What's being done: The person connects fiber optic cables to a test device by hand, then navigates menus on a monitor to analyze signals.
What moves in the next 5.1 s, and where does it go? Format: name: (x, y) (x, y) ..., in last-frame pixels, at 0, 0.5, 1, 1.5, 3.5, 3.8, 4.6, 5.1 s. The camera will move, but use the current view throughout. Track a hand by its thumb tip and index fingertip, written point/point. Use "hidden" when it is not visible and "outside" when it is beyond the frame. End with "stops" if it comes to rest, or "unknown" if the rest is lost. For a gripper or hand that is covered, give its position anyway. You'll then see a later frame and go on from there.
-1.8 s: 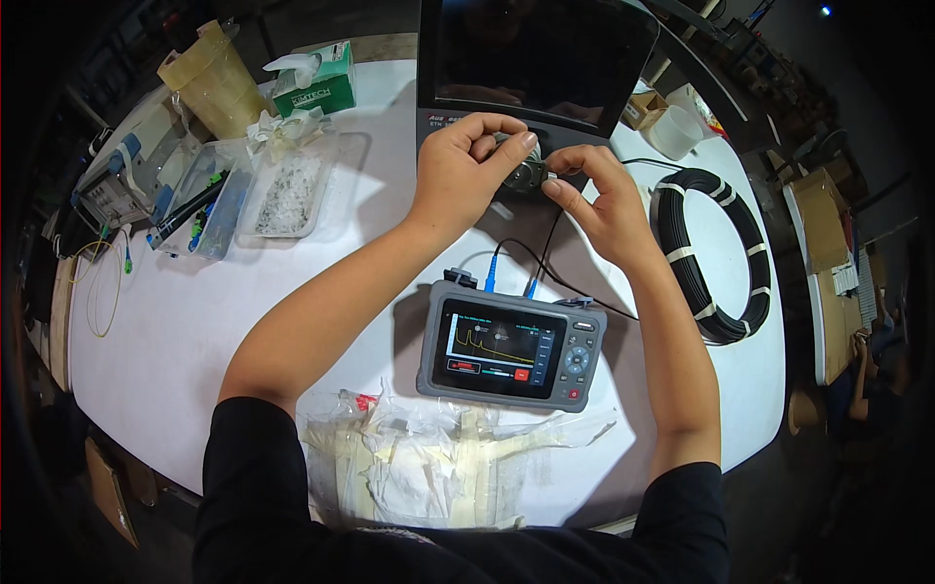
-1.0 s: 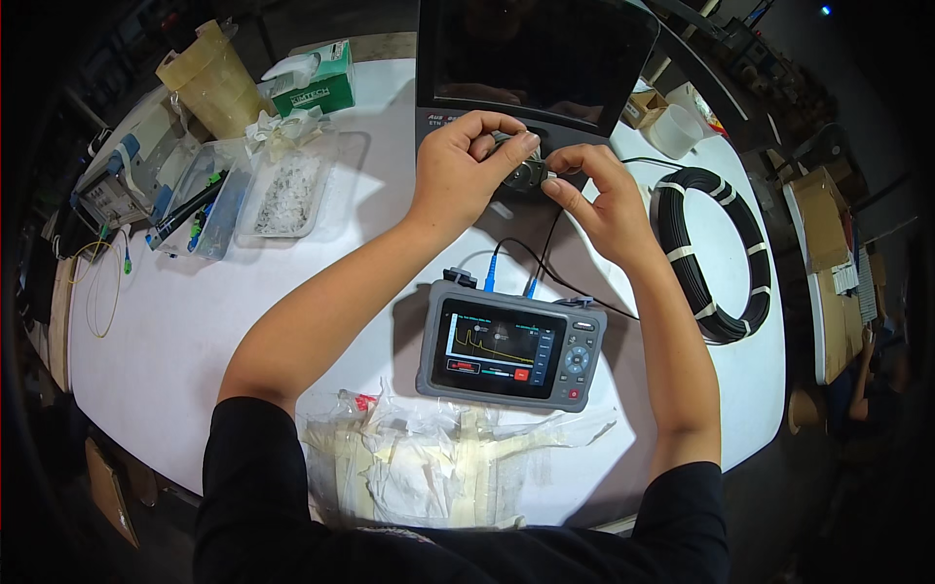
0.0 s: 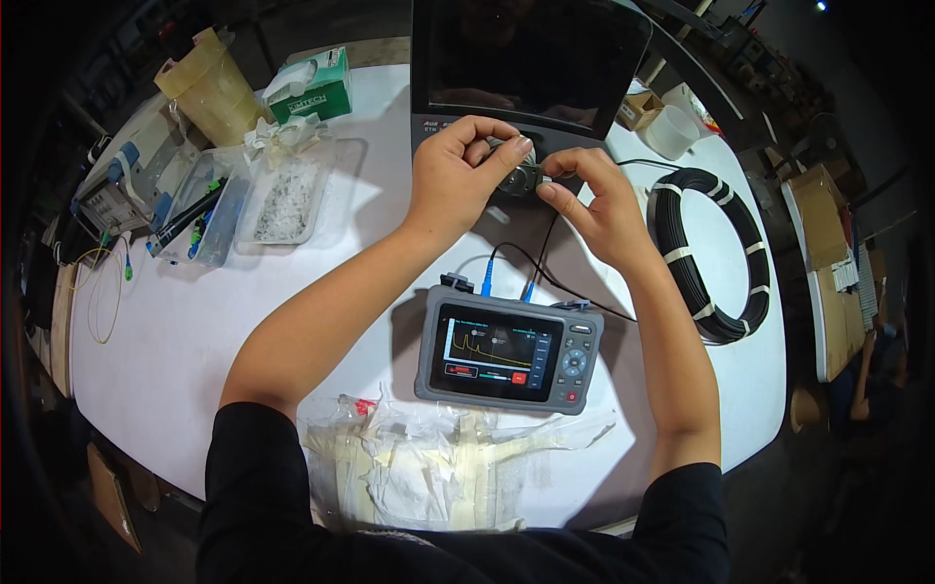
right hand: (538, 193)/(549, 173) (538, 193)/(549, 174) (539, 194)/(549, 174) (540, 194)/(549, 173) (540, 193)/(549, 173) (539, 194)/(548, 174) (541, 191)/(550, 169) (588, 228)/(595, 194)

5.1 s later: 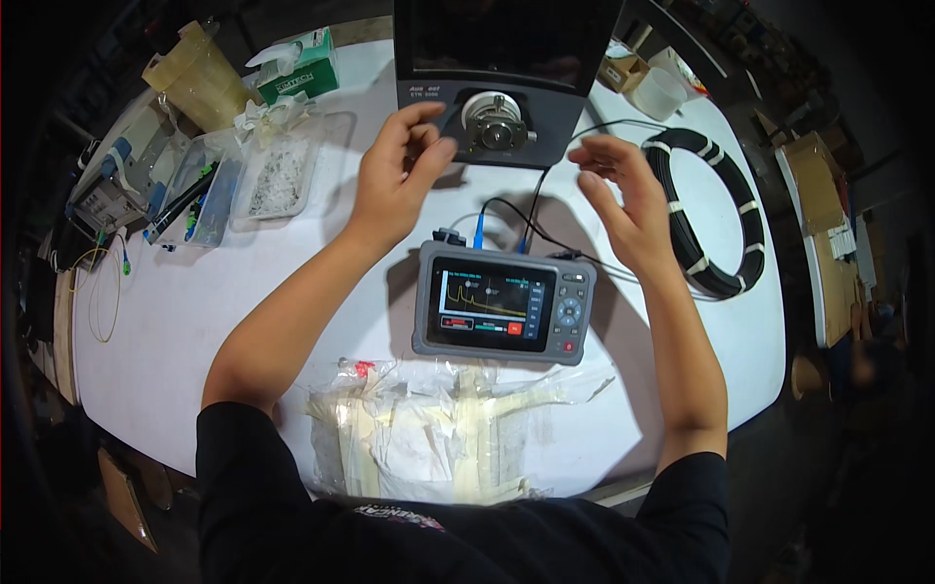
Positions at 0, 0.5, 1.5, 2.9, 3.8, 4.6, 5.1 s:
left hand: (444, 150)/(436, 114) (448, 363)/(475, 271) (452, 359)/(481, 274) unknown
right hand: (574, 180)/(580, 148) (534, 364)/(561, 282) (570, 286)/(582, 255) (566, 290)/(575, 255) stops

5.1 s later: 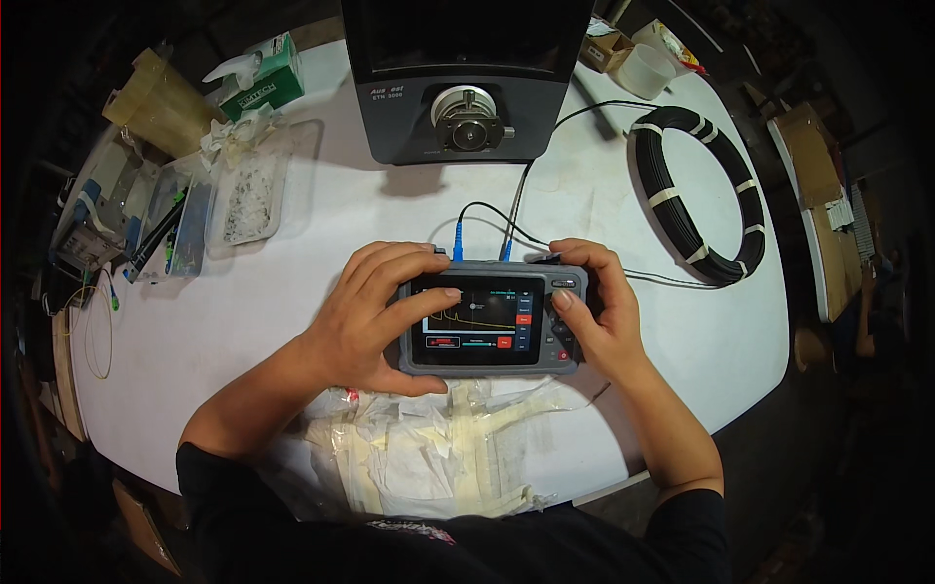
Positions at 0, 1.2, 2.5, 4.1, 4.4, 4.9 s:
left hand: (445, 380)/(455, 294) (441, 376)/(456, 294) (444, 375)/(457, 293) (442, 407)/(458, 323) (448, 407)/(464, 325) (442, 394)/(461, 297)
right hand: (555, 294)/(563, 253) (553, 297)/(561, 260) (554, 300)/(564, 259) (564, 297)/(573, 254) (567, 300)/(574, 254) (570, 308)/(572, 255)

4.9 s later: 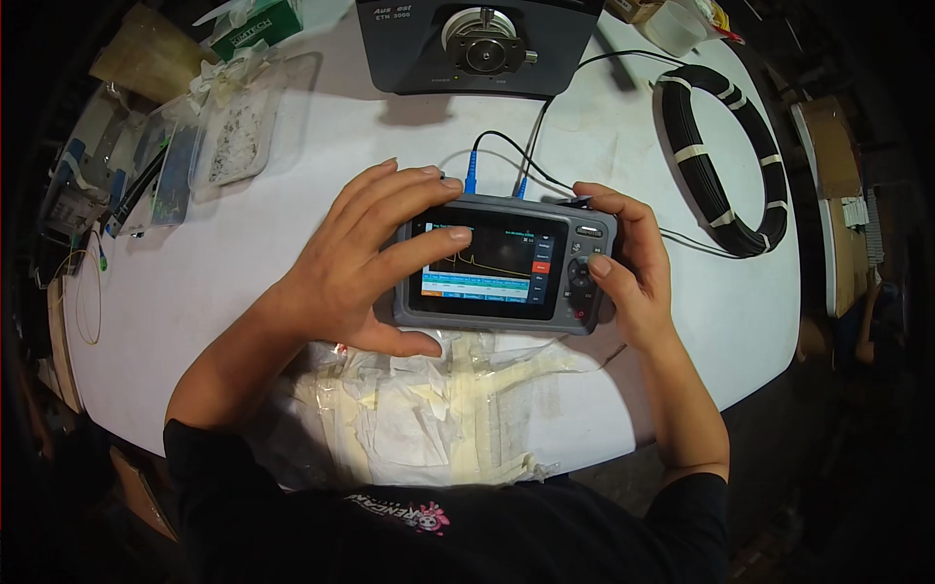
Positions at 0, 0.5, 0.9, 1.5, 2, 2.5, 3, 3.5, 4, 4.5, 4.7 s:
left hand: (441, 347)/(467, 235) (443, 334)/(467, 224) (443, 337)/(465, 221) (435, 336)/(460, 211) (426, 345)/(461, 215) (414, 342)/(447, 213) (414, 340)/(449, 232) stops
right hand: (590, 259)/(594, 200) (598, 268)/(592, 196) (601, 279)/(593, 195) (600, 278)/(595, 193) (598, 277)/(596, 196) (599, 275)/(597, 195) (602, 272)/(595, 190) stops

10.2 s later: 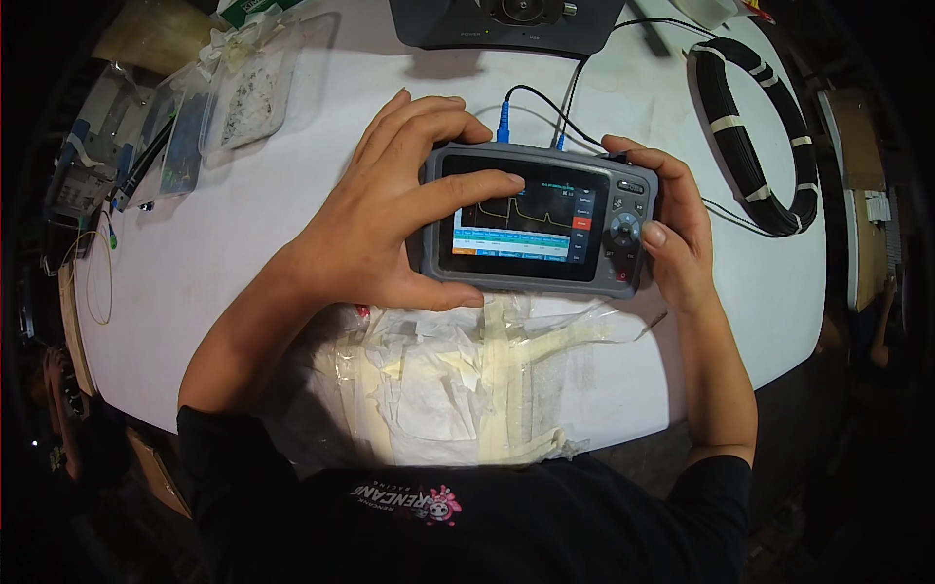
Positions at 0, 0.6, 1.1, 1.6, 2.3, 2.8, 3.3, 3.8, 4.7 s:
left hand: (466, 294)/(506, 188) (467, 297)/(509, 188) (470, 298)/(514, 192) (470, 298)/(514, 192) (467, 306)/(497, 146) (464, 306)/(491, 151) stops

